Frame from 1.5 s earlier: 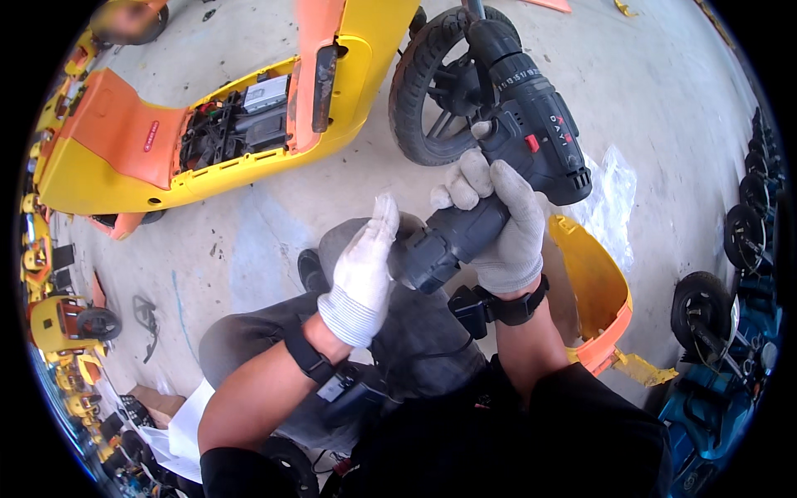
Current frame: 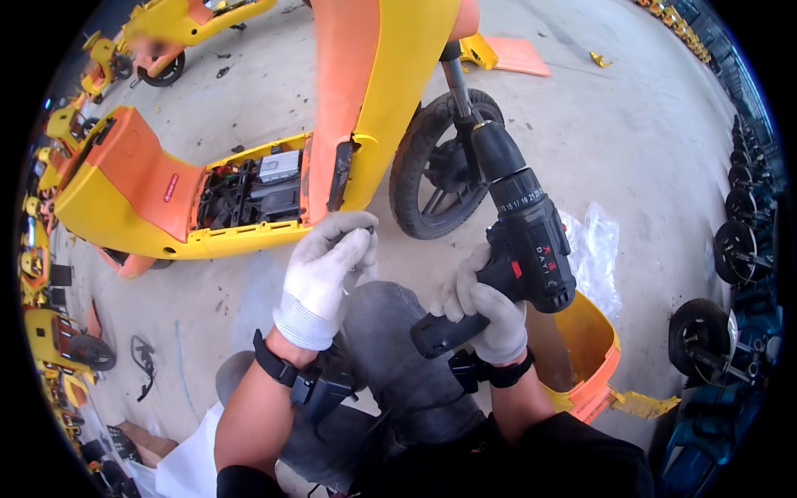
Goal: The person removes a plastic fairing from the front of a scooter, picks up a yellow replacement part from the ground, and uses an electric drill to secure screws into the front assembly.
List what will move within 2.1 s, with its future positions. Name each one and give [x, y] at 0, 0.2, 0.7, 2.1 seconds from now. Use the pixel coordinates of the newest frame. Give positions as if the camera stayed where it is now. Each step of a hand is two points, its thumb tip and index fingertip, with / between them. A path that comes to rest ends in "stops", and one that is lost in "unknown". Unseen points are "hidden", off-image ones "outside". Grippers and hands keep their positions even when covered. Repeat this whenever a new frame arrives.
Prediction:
black cordless drill: [526, 243] [510, 258] [466, 294] [454, 306]
left hand: [361, 229]/[370, 221] [351, 208]/[367, 207] [343, 215]/[357, 219] [346, 206]/[367, 217]
right hand: [475, 290]/[469, 252] [469, 317]/[462, 266] [449, 335]/[445, 311] [435, 355]/[436, 331]

